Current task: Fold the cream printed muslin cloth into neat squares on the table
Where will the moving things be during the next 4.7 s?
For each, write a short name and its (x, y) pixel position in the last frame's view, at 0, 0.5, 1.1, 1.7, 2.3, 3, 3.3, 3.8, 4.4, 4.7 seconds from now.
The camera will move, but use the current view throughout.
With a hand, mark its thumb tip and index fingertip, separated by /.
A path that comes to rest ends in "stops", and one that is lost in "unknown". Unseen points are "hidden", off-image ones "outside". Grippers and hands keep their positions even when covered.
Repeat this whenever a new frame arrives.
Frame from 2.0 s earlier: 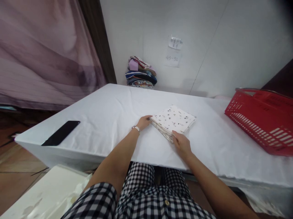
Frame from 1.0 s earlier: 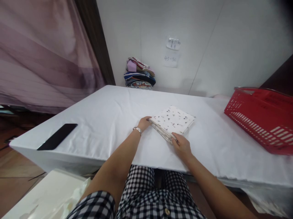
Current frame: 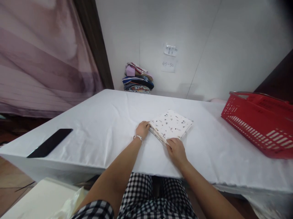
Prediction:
left hand: (149, 124)/(151, 123) (148, 127)/(150, 121) (148, 130)/(153, 124) (156, 141)/(157, 136) (162, 137)/(162, 137) (165, 126)/(163, 121) (164, 128)/(163, 121) (165, 123)/(161, 118) stops
right hand: (168, 144)/(165, 143) (168, 146)/(165, 139) (168, 147)/(163, 140) (179, 150)/(172, 141) (169, 149)/(167, 139) (170, 126)/(172, 120) (170, 125)/(174, 121) (173, 119)/(177, 116) (179, 119)/(181, 120) (179, 120)/(180, 123)

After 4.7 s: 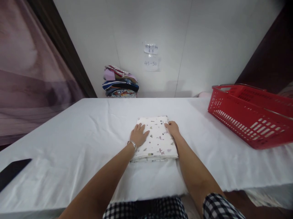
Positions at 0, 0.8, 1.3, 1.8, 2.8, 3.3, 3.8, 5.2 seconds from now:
left hand: (148, 132)/(145, 126) (142, 131)/(141, 126) (142, 131)/(140, 127) (142, 131)/(141, 127) (143, 132)/(142, 127) (140, 146)/(141, 141) (141, 147)/(143, 144) (147, 157)/(149, 154)
right hand: (166, 124)/(167, 127) (168, 122)/(168, 124) (167, 121)/(167, 124) (167, 121)/(167, 124) (177, 136)/(176, 133) (170, 136)/(172, 138) (173, 137)/(173, 139) (174, 144)/(174, 137)

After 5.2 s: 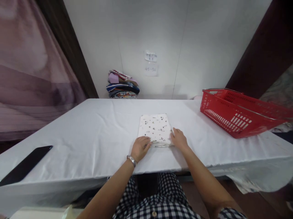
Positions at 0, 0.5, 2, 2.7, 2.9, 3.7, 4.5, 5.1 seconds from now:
cream printed muslin cloth: (155, 129) (155, 129) (149, 126) (148, 129) stops
left hand: (151, 142)/(152, 141) (157, 140)/(156, 133) (131, 131)/(134, 128) (135, 142)/(137, 139) (132, 141)/(135, 138) (132, 144)/(135, 143) (132, 144)/(135, 142) (135, 140)/(133, 145)
right hand: (172, 134)/(172, 129) (161, 128)/(165, 123) (163, 124)/(166, 122) (163, 135)/(161, 132) (151, 138)/(150, 137) (152, 139)/(150, 138) (168, 138)/(165, 136) (150, 139)/(149, 133)

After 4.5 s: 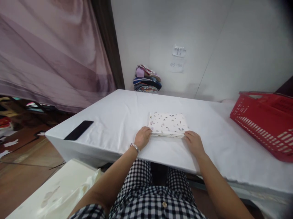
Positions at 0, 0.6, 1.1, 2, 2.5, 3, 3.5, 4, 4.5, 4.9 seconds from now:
cream printed muslin cloth: (168, 124) (168, 123) (168, 124) (167, 125) (168, 125) (168, 125) (172, 123) (177, 123) stops
left hand: (150, 133)/(153, 132) (154, 130)/(151, 134) (158, 123)/(156, 118) (158, 117)/(155, 114) (158, 118)/(155, 114) (156, 122)/(153, 117) (163, 134)/(160, 128) (154, 128)/(155, 125) (155, 125)/(155, 119) (155, 124)/(156, 119)
right hand: (185, 136)/(183, 134) (168, 133)/(167, 127) (165, 139)/(163, 132) (174, 121)/(176, 118) (175, 118)/(178, 114) (183, 130)/(185, 125) (193, 122)/(192, 119) (179, 135)/(177, 134) (177, 138)/(174, 133) (177, 138)/(174, 132)

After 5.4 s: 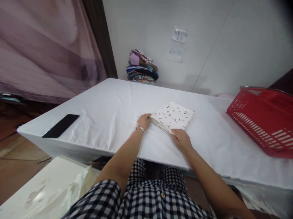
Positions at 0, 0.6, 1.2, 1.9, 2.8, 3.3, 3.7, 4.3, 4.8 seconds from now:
cream printed muslin cloth: (173, 117) (172, 118) (172, 117) (174, 117) (176, 123) (158, 129) (160, 123) stops
left hand: (148, 118)/(151, 114) (154, 127)/(162, 121) (170, 134)/(178, 131) (169, 127)/(176, 125) (151, 109)/(155, 101) (147, 113)/(143, 113) (148, 109)/(144, 106) (147, 110)/(146, 107) (145, 108)/(145, 108)
right hand: (173, 134)/(170, 131) (175, 138)/(170, 132) (188, 128)/(188, 125) (189, 128)/(184, 129) (225, 106)/(216, 111) (177, 120)/(180, 117) (178, 112)/(181, 107) (171, 116)/(170, 112) (171, 116)/(171, 112)

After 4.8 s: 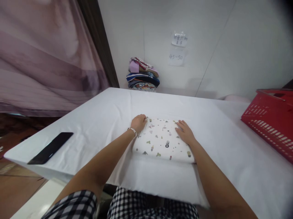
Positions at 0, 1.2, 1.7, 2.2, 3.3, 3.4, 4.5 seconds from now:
left hand: (145, 121)/(146, 120) (146, 130)/(146, 130) (145, 121)/(144, 120) (146, 126)/(147, 125) (147, 116)/(146, 117) (147, 116)/(146, 117) (152, 127)/(150, 121)
right hand: (176, 128)/(175, 123) (180, 126)/(180, 120) (180, 126)/(180, 121) (180, 126)/(180, 121) (179, 126)/(180, 121) (179, 127)/(179, 121) (148, 125)/(148, 119)

